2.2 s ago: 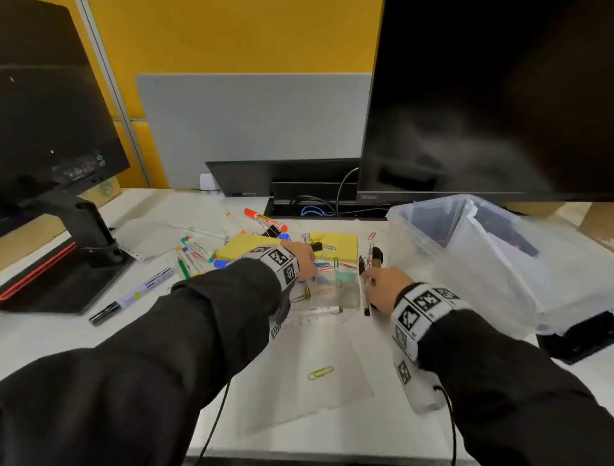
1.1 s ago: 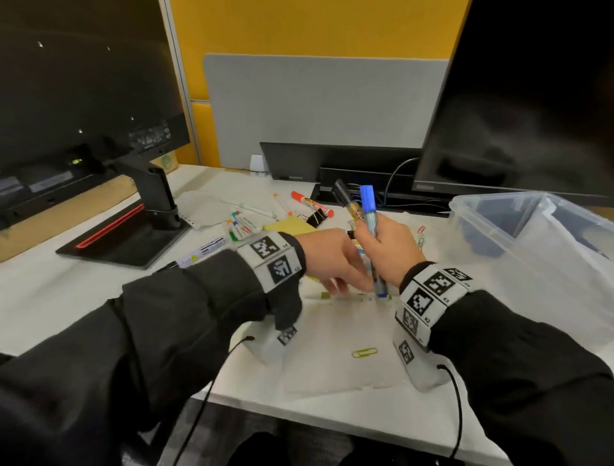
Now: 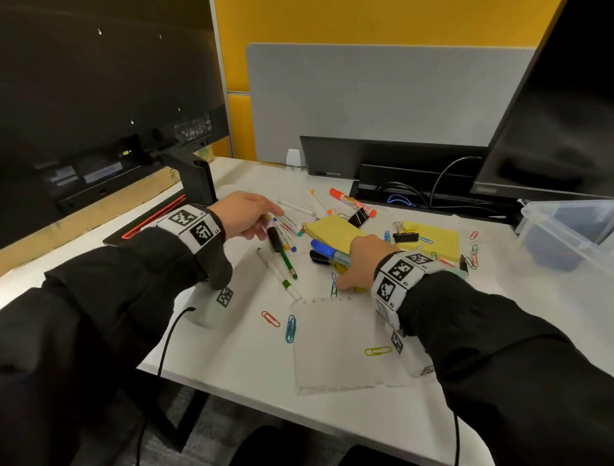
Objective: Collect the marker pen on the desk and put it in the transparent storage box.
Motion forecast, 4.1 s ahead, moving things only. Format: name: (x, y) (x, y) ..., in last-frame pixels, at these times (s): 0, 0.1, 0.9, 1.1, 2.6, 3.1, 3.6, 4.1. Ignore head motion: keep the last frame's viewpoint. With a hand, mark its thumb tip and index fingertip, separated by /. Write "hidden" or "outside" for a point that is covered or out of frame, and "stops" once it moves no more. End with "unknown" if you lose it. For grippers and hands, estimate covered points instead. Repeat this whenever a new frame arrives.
gold marker with black cap: (324, 259) (325, 254) (438, 190) (459, 153) (499, 177) (521, 180) (533, 172) hidden
grey marker with blue cap: (338, 257) (342, 253) (445, 223) (457, 215) (492, 219) (509, 230) (516, 232) (499, 214)
yellow marker with blue cap: (375, 230) (380, 227) (429, 198) (447, 196) (484, 206) (506, 210) (517, 215) (514, 193)
white and purple marker with black cap: (272, 231) (297, 222) (419, 242) (440, 243) (478, 263) (491, 261) (488, 283) (460, 280)
white marker with red cap: (352, 203) (352, 203) (352, 203) (352, 203) (373, 214) (396, 213) (441, 211) (439, 224)
left hand: (266, 206)/(282, 211) (278, 209)/(294, 206) (409, 218)/(412, 242) (421, 239)/(426, 246) (373, 218)/(372, 198) (376, 228)/(372, 222) (420, 215)/(418, 218) (457, 312)/(456, 293)
right hand: (335, 279)/(355, 262) (335, 277)/(357, 259) (399, 209)/(406, 217) (406, 214)/(423, 203) (454, 224)/(459, 226) (465, 217)/(476, 227) (455, 218)/(456, 224) (422, 212)/(441, 206)

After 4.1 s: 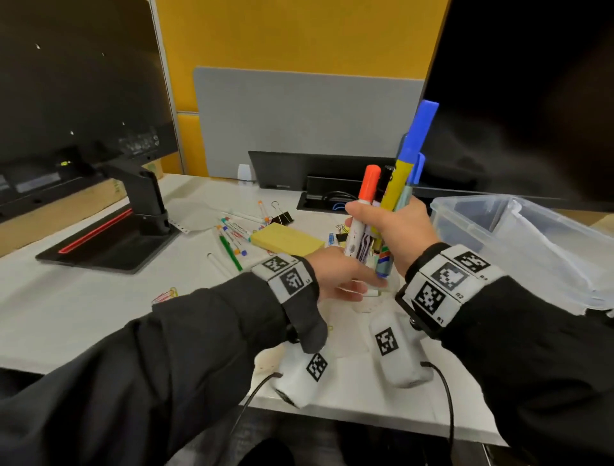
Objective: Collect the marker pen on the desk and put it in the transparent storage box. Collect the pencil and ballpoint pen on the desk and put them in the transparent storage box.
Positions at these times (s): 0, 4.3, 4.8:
left hand: (382, 287)/(381, 272) (368, 258)/(353, 258) (347, 292)/(349, 286)
right hand: (346, 204)/(361, 199) (483, 358)/(470, 381) (399, 268)/(404, 280)

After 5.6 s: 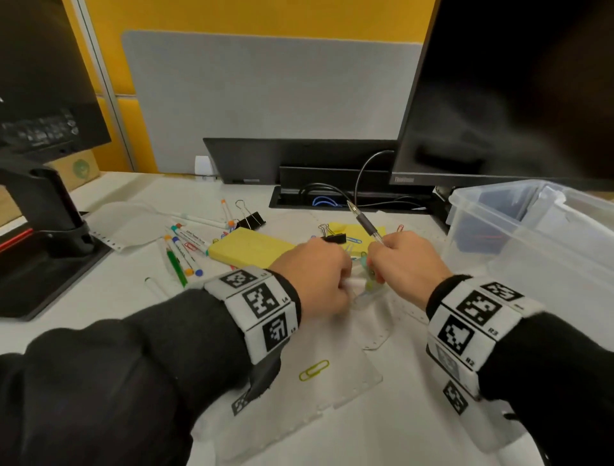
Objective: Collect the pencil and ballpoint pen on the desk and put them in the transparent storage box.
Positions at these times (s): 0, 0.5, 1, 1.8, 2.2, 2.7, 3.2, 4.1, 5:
black and clear ballpoint pen: (374, 233) (358, 214) (348, 212) (334, 209) hidden hidden hidden (279, 196) (290, 202)
white pen with olive band: (357, 282) (336, 213) (322, 206) (318, 197) (280, 203) (292, 194) (270, 190) (264, 189) (270, 196)
green pencil: (177, 266) (177, 266) (177, 266) (212, 256) (234, 250) (296, 282) (271, 203) (263, 196) (281, 201)
white pen with green band: (156, 288) (156, 288) (156, 288) (156, 288) (154, 310) (151, 337) (172, 283) (202, 204) (188, 215)
left hand: (352, 284)/(349, 282) (346, 261)/(368, 213) (192, 232)/(185, 230) (198, 257)/(170, 252) (249, 230)/(254, 228) (162, 302)/(108, 316) (163, 235)/(156, 259) (195, 206)/(198, 216) (194, 239)/(182, 243)
right hand: (372, 245)/(371, 270) (352, 228)/(352, 238) (314, 216)/(321, 242) (321, 222)/(326, 219) (272, 213)/(272, 245) (289, 219)/(300, 244) (264, 206)/(269, 220) (261, 199)/(269, 225) (267, 209)/(280, 222)

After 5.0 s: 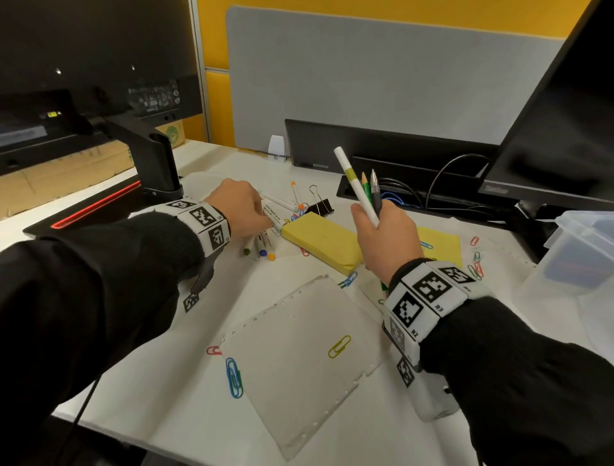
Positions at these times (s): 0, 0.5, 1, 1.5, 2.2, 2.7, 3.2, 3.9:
black and clear ballpoint pen: (376, 197) (409, 209) (406, 210) (403, 212) hidden hidden hidden hidden
white pen with olive band: (358, 188) (390, 198) (406, 192) (382, 197) (368, 191) (388, 179) (419, 179) (405, 179)
green pencil: (368, 195) (385, 203) (406, 215) hidden hidden hidden (417, 208) hidden
white pen with green band: (268, 193) (260, 197) (380, 188) (403, 189) (384, 183) (394, 175) (400, 185) hidden
white pen with blue end: (261, 244) (294, 254) (331, 265) (372, 278) (379, 278) (401, 282) hidden hidden
white pen with orange end: (268, 246) (309, 262) (348, 277) (383, 291) hidden hidden hidden hidden
white pen with teal band: (273, 216) (273, 216) (273, 216) (270, 223) (266, 231) (280, 188) hidden hidden
left hand: (271, 217)/(258, 218) (264, 214)/(251, 215) (384, 267)/(386, 256) (331, 259)/(333, 253) (281, 218)/(264, 214) (276, 199)/(271, 210) (401, 221)/(426, 210) (297, 177)/(296, 170)
right hand: (352, 200)/(361, 215) (387, 209)/(392, 226) (362, 202)/(376, 234) (379, 215)/(393, 240) (369, 209)/(377, 226) (388, 203)/(389, 211) (388, 189)/(392, 225) (396, 200)/(405, 212)

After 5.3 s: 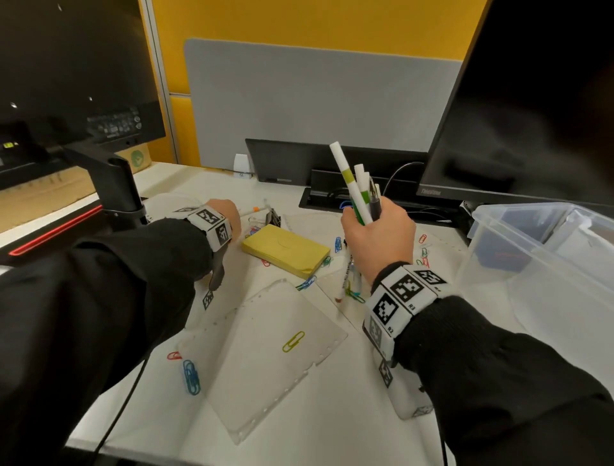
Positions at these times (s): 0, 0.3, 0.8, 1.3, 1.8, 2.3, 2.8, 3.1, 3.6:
black and clear ballpoint pen: (374, 204) (414, 207) (478, 214) hidden hidden hidden hidden hidden hidden
white pen with olive band: (352, 185) (396, 181) (467, 193) (447, 211) (488, 194) (500, 226) (554, 166) (567, 182) (581, 203)
green pencil: hidden hidden (438, 271) (415, 292) (454, 298) (465, 317) (477, 274) (503, 231) (508, 241)
white pen with teal band: hidden hidden (435, 217) (412, 236) hidden hidden hidden hidden hidden
white pen with orange band: hidden (339, 174) (403, 216) (399, 223) (441, 217) (452, 251) (469, 211) (477, 207) (484, 219)
long white pen: hidden (286, 260) (402, 357) (394, 443) (356, 444) (436, 263) (470, 198) (474, 201) (492, 194)
left hand: (234, 228)/(226, 222) (343, 204)/(345, 226) (435, 259)/(447, 262) (402, 301)/(408, 283) (383, 409)/(362, 400) (454, 233)/(448, 233) (457, 376)/(445, 354) (467, 330)/(489, 309) (468, 334)/(485, 324)
right hand: (345, 203)/(352, 209) (358, 196)/(369, 209) (415, 202)/(421, 201) (388, 233)/(398, 219) (436, 217)/(438, 219) (423, 253)/(420, 244) (447, 201)/(458, 191) (439, 211)/(456, 198) (441, 236)/(459, 221)

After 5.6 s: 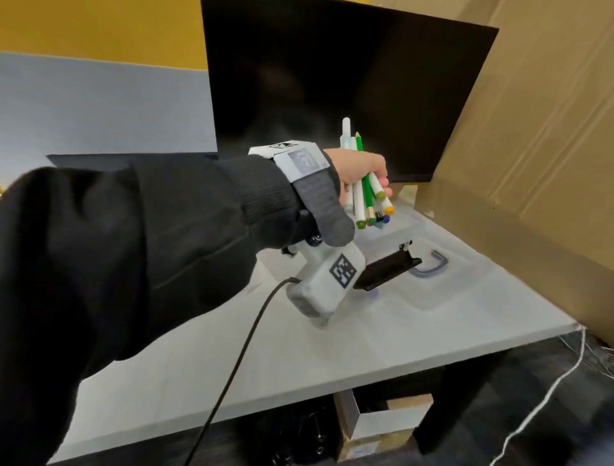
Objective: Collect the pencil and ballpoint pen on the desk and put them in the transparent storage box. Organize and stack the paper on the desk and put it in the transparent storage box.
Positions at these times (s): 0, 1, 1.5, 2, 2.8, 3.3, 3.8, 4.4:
white perforated paper sheet: hidden (70, 345) (70, 345) (70, 345) (80, 298) (55, 226) (104, 217) (64, 301)
white perforated paper sheet: hidden (183, 291) (183, 291) (183, 291) (157, 287) (144, 274) (156, 223) (95, 219)
yellow paper clip: hidden (88, 336) (88, 336) (88, 336) (116, 297) (101, 292) (82, 285) hidden

